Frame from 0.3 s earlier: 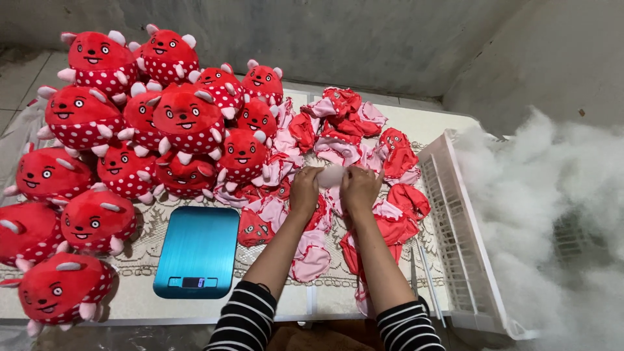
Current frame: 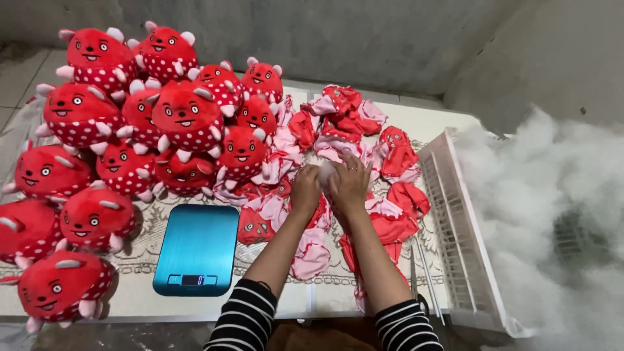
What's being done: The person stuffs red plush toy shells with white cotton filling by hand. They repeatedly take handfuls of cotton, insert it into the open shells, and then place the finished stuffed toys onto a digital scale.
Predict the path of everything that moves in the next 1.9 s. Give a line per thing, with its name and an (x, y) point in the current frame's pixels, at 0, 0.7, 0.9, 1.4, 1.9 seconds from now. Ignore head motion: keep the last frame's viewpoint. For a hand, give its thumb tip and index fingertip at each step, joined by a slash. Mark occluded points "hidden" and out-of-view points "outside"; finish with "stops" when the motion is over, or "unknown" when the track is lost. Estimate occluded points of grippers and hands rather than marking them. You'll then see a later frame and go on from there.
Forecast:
left hand: (317, 177)/(322, 171) (313, 170)/(319, 165) (331, 182)/(334, 157) (309, 182)/(316, 163) (332, 188)/(339, 166)
right hand: (334, 174)/(333, 165) (348, 180)/(348, 174) (331, 175)/(329, 171) (356, 177)/(350, 168) (337, 181)/(337, 168)

